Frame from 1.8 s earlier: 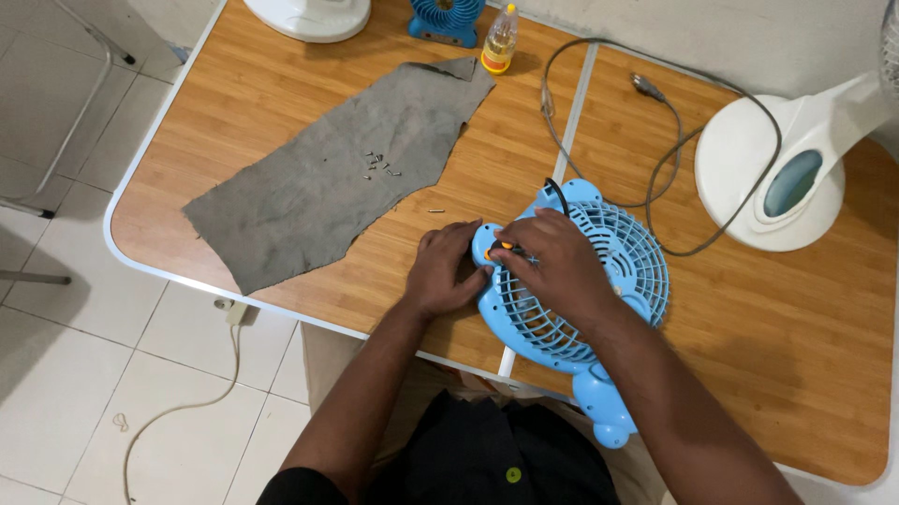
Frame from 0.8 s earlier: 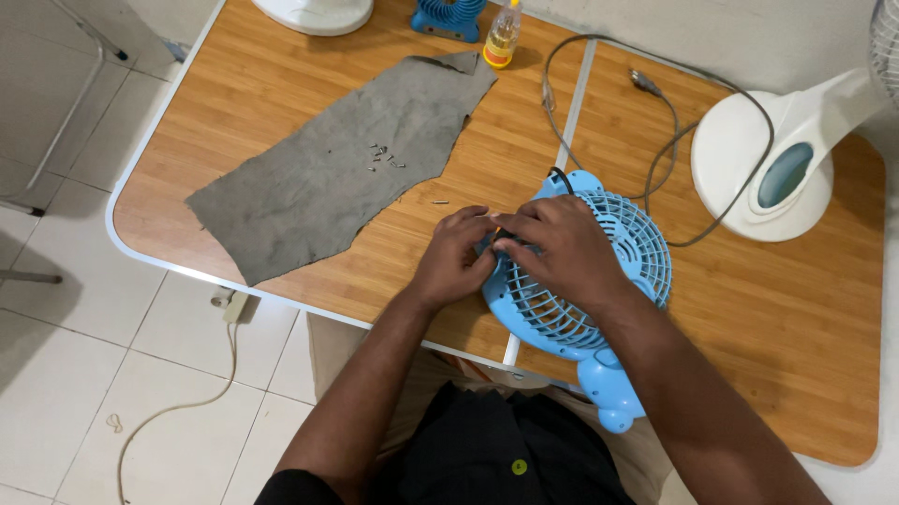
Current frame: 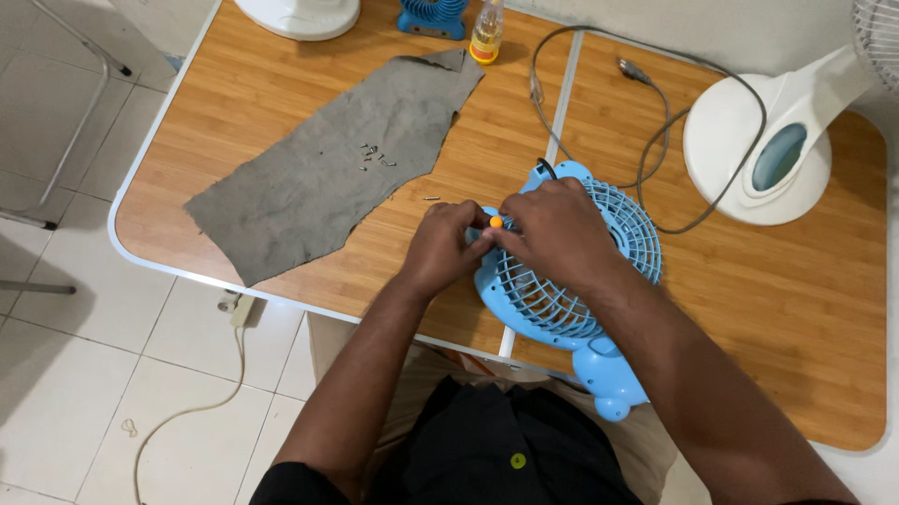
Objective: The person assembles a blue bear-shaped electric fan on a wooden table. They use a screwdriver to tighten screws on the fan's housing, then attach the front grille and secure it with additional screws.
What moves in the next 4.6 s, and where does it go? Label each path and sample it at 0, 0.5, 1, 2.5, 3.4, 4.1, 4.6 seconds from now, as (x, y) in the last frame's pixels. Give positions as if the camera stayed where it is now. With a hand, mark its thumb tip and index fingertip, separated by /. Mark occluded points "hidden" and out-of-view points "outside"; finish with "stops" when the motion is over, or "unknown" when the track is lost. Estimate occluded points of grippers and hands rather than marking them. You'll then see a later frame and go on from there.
orange and black screwdriver: (496, 223) (497, 221) (498, 222) (480, 226) (599, 194) (584, 199) (589, 198)
left hand: (495, 239)/(482, 225) (490, 244)/(479, 230) (490, 248)/(481, 232) (483, 251)/(477, 207) (494, 259)/(459, 217) (479, 264)/(454, 226) (478, 266)/(457, 229)
right hand: (495, 239)/(508, 223) (498, 237)/(507, 230) (493, 239)/(512, 232) (480, 236)/(490, 215) (629, 170)/(610, 179) (617, 178)/(598, 197) (620, 177)/(596, 195)

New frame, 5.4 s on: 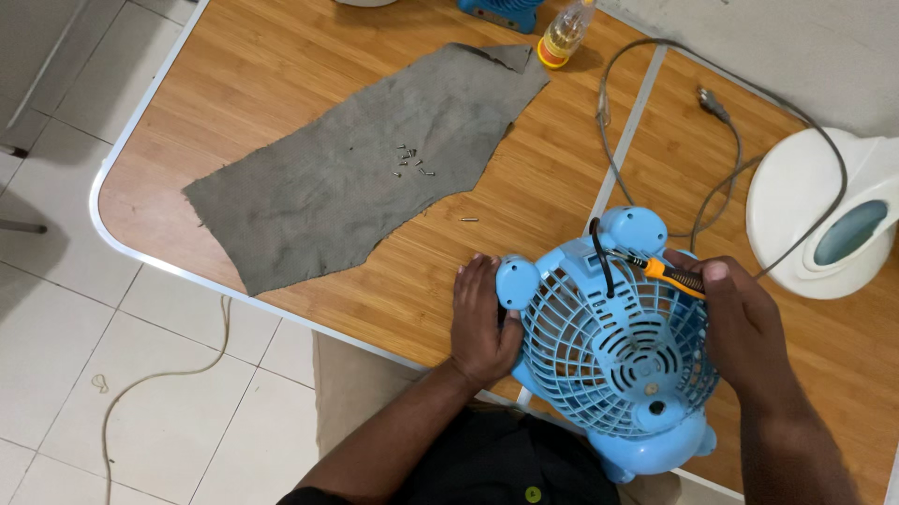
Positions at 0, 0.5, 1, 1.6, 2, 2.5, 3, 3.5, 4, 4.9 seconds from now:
orange and black screwdriver: (664, 272) (654, 248) (597, 238) (538, 255) (534, 256) (518, 258) (515, 264) (521, 257) (531, 256) (518, 264)
left hand: (513, 306)/(493, 260) (514, 302)/(492, 256) (513, 296)/(494, 246) (519, 303)/(511, 249) (522, 303)/(514, 251) (509, 262)/(517, 251) (511, 267)/(515, 253) (512, 266)/(514, 257) (517, 269)/(515, 257) (513, 269)/(510, 251)
right hand: (715, 264)/(674, 275) (701, 240)/(663, 249) (636, 244)/(640, 239) (542, 272)/(561, 248) (535, 269)/(555, 247) (527, 269)/(531, 251) (506, 278)/(522, 243) (515, 266)/(541, 248) (531, 257)/(565, 246) (523, 269)/(531, 248)

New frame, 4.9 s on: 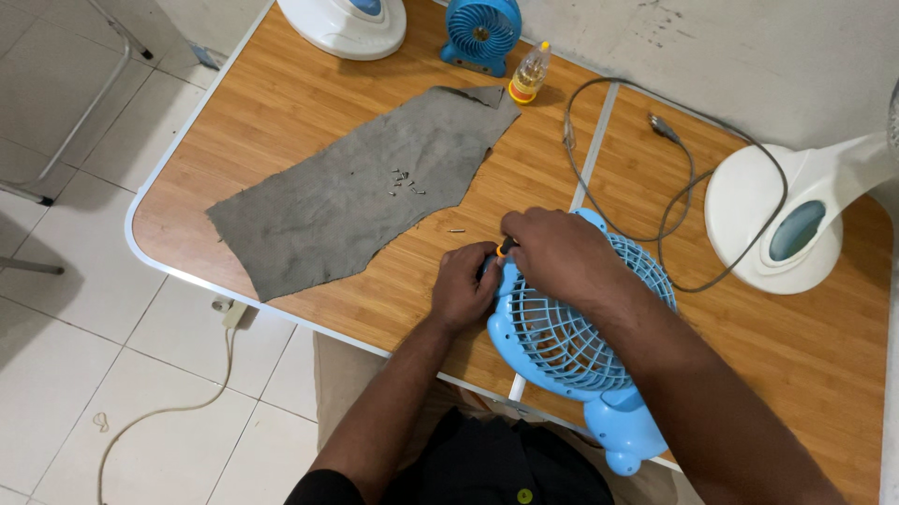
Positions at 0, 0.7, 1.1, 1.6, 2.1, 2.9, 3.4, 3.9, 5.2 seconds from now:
orange and black screwdriver: (503, 247) (503, 248) (510, 240) (505, 246) (508, 242) (503, 250) (507, 249) (509, 249) (679, 256)
left hand: (500, 262)/(497, 249) (498, 262)/(496, 251) (498, 257)/(498, 256) (500, 261)/(496, 248) (504, 271)/(498, 246) (494, 301)/(501, 249) (496, 301)/(500, 252) (496, 304)/(499, 252) (500, 312)/(498, 256)
right hand: (507, 250)/(513, 233) (503, 255)/(506, 225) (502, 257)/(523, 232) (504, 252)/(501, 222) (502, 248)/(500, 221) (517, 253)/(514, 243) (521, 256)/(513, 239) (520, 259)/(524, 240) (664, 259)/(671, 288)

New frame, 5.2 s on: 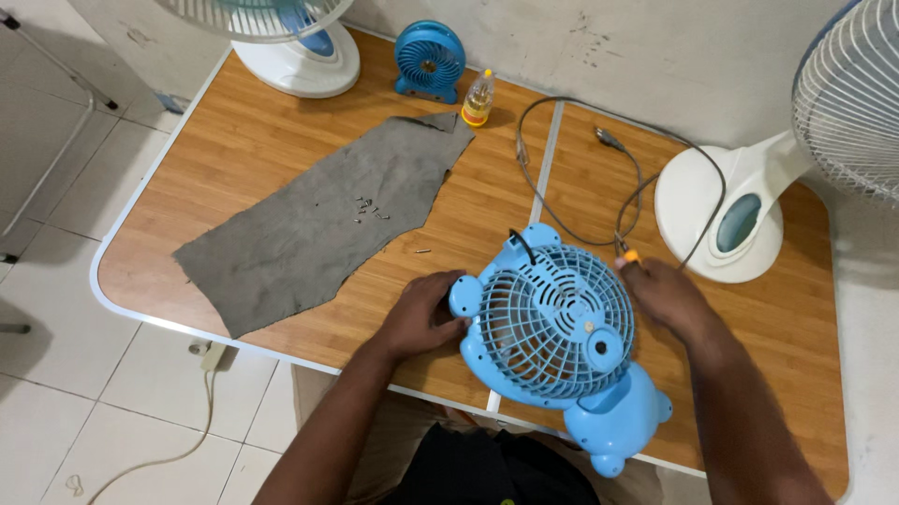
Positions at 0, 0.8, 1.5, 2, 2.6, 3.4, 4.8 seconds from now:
blue bear-shaped fan: (553, 334) (559, 291) (562, 289) (562, 289) (563, 267) (550, 243) (548, 251)
orange and black screwdriver: (631, 257) (593, 205) (594, 213) (612, 219) (635, 198) (651, 329) (615, 350)
left hand: (468, 323)/(461, 270) (501, 374)/(473, 325) (500, 370)/(467, 326) (494, 353)/(471, 310) (484, 309)/(474, 260) (477, 284)/(459, 240) (456, 264)/(438, 239)
right hand: (617, 260)/(628, 287) (548, 225)/(590, 232) (546, 237)/(589, 240) (562, 239)/(601, 245) (596, 207)/(610, 215) (633, 333)/(649, 338) (592, 226)/(594, 214)

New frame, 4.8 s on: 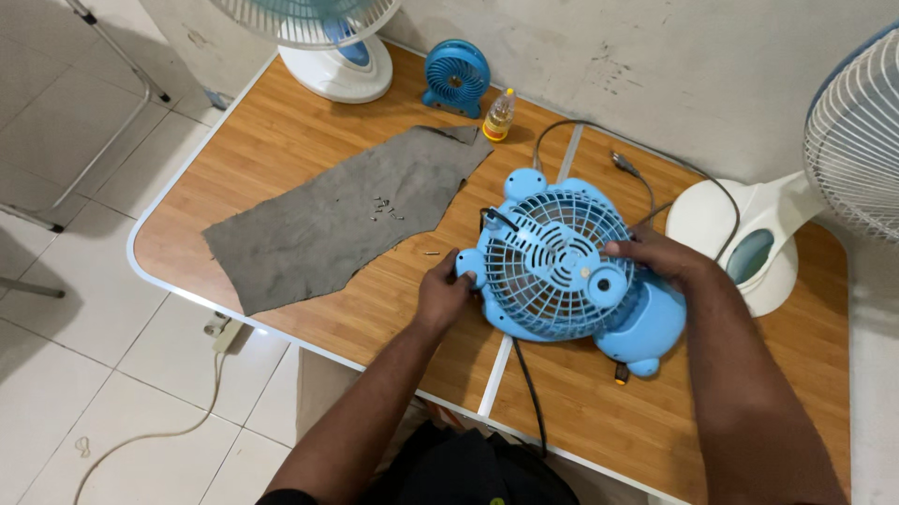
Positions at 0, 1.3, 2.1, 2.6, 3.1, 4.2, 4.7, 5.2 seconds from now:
blue bear-shaped fan: (562, 269) (555, 298) (559, 302) (555, 299) (557, 296) (561, 330) (555, 328) (559, 319)
left hand: (472, 272)/(458, 248) (452, 221)/(469, 231) (418, 212)/(454, 223) (361, 192)/(396, 191) (341, 191)/(374, 180) (465, 260)/(463, 284) (436, 256)/(461, 277) (462, 278)/(462, 270)
right hand: (606, 247)/(610, 240) (571, 381)/(595, 307) (564, 385)/(568, 358) (565, 392)/(563, 353) (563, 389)/(562, 349) (640, 285)/(606, 294) (627, 276)/(594, 289) (624, 262)/(611, 264)

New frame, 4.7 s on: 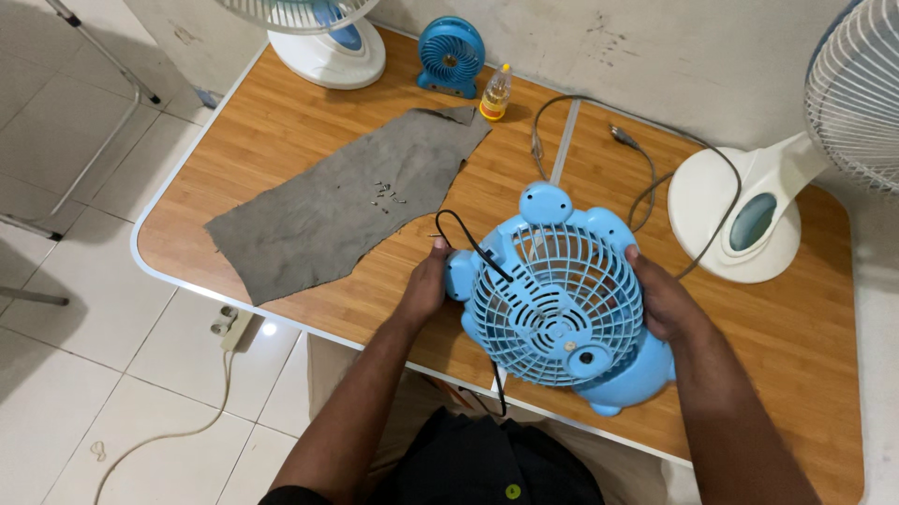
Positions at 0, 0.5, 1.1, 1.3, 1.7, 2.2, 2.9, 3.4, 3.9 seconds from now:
blue bear-shaped fan: (562, 302) (566, 292) (555, 283) (553, 282) (552, 271) (548, 255) (550, 245) (555, 242) (564, 254)
left hand: (438, 236)/(464, 256) (466, 257)/(466, 249) (466, 299)/(458, 246) (472, 297)/(458, 243) (472, 295)/(456, 244) (467, 289)/(446, 240) (470, 296)/(453, 260) (472, 295)/(449, 252) (474, 294)/(448, 245)
right hand: (632, 246)/(598, 261) (629, 231)/(616, 234) (560, 302)/(610, 216) (560, 299)/(608, 217) (556, 292)/(601, 204) (542, 331)/(560, 204) (547, 329)/(545, 208) (557, 320)/(567, 193) (562, 335)/(596, 211)

